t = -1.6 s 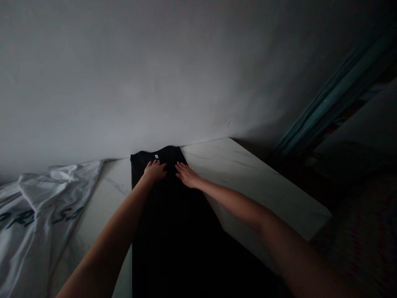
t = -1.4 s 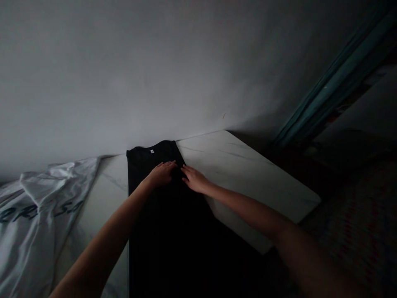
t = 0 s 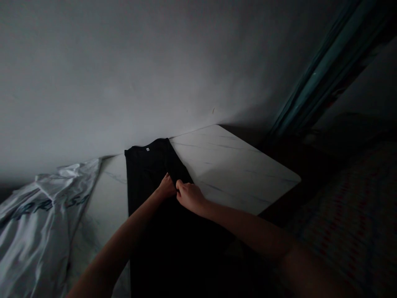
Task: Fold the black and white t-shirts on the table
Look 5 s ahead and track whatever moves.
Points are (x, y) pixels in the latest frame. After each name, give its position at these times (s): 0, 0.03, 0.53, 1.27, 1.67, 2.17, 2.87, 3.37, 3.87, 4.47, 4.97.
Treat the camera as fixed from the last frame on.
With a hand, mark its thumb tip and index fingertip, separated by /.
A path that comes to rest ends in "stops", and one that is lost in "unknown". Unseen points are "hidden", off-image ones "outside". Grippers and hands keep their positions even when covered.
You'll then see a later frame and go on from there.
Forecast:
black t-shirt: (171, 228) (171, 228) (171, 227) (170, 223) (169, 220) (169, 222) (168, 232) (166, 242) (167, 242) (169, 239) (170, 237)
left hand: (177, 186)/(182, 183) (177, 187)/(182, 183) (170, 185)/(172, 180) (161, 161)/(166, 159) (148, 160)/(139, 158) (144, 159)/(140, 156) (186, 194)/(192, 188) (194, 209)/(203, 202) (204, 250)/(207, 235) outside/(233, 279) (183, 181)/(187, 173)
right hand: (179, 192)/(177, 188) (179, 193)/(177, 188) (172, 178)/(171, 168) (167, 180)/(167, 168) (164, 176)/(166, 166) (163, 177)/(166, 165) (204, 222)/(203, 208) (218, 223)/(216, 220) (219, 245)/(212, 237) (195, 200)/(192, 200) (189, 241)/(176, 218)

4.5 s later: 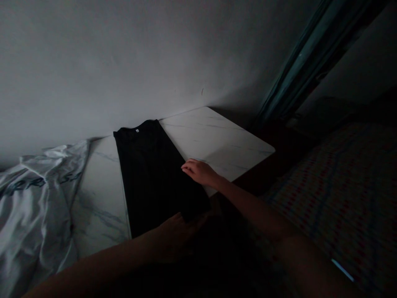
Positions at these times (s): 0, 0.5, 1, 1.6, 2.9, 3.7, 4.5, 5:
black t-shirt: (160, 199) (162, 200) (162, 192) (163, 193) (148, 151) (150, 162) (166, 188) (165, 187)
left hand: (195, 258)/(212, 219) (172, 156)/(176, 150) (192, 220)/(203, 196) (133, 249)/(156, 236) (116, 132)/(115, 134) (134, 192)/(134, 183) (123, 165)/(121, 163) (123, 160)/(119, 162)
right hand: (182, 169)/(180, 170) (178, 202)/(167, 185) (170, 167)/(163, 160) (206, 203)/(190, 208) (151, 122)/(154, 123) (182, 163)/(180, 160) (169, 145)/(174, 142) (168, 141)/(169, 139)

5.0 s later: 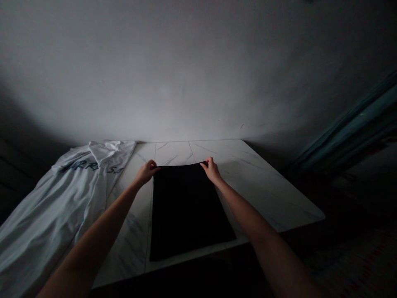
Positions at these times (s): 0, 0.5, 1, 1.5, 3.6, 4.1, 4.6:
black t-shirt: (188, 209) (189, 208) (190, 211) (195, 209) (240, 150) (228, 145) (239, 148)
left hand: (160, 168)/(156, 168) (163, 171)/(161, 163) (172, 183)/(169, 171) (181, 239)/(180, 215) (216, 141)/(214, 135) (227, 151)/(222, 143) (166, 154)/(167, 152)
right hand: (202, 163)/(204, 162) (199, 166)/(201, 161) (194, 174)/(199, 165) (186, 232)/(186, 209) (245, 144)/(246, 141) unknown

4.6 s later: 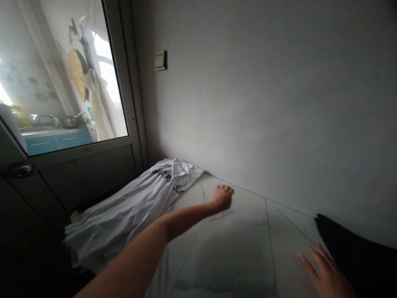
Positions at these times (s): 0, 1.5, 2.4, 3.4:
white printed t-shirt: (136, 207) (175, 250) (210, 265) (218, 243)
left hand: (231, 199)/(232, 196) (211, 212)/(212, 202) (183, 180)/(183, 177) unknown

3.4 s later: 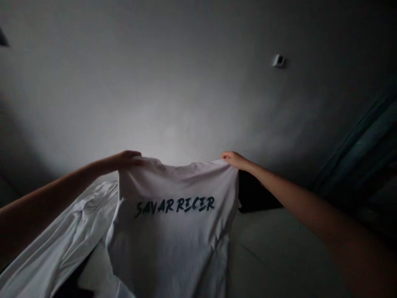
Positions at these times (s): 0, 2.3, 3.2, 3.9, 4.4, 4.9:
white printed t-shirt: (174, 240) (159, 231) hidden (164, 237) outside hidden
right hand: (223, 159)/(224, 162) outside/(211, 290) unknown

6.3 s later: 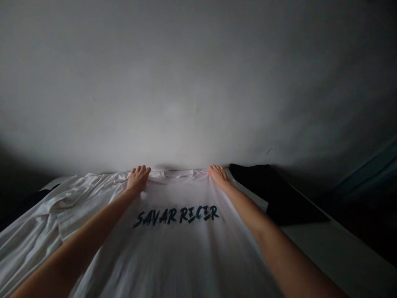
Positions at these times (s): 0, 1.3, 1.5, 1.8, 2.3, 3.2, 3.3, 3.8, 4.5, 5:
white printed t-shirt: (179, 247) (174, 295) outside outside outside (178, 291) (179, 270) (177, 244) (178, 297) outside
left hand: (146, 177)/(151, 173) (108, 233)/(105, 223) (97, 272)/(82, 274) (90, 276)/(86, 271) outside/(76, 279) (167, 232)/(171, 214) (160, 216)/(162, 201) (153, 186)/(157, 177) (182, 234)/(182, 216) outside
right hand: (208, 172)/(209, 171) (242, 213)/(239, 204) (262, 241)/(270, 237) (269, 246)/(277, 247) (277, 257)/(280, 258) (193, 232)/(188, 215) (202, 209)/(204, 196) (197, 181)/(196, 173) (182, 224)/(185, 209) outside/(259, 280)

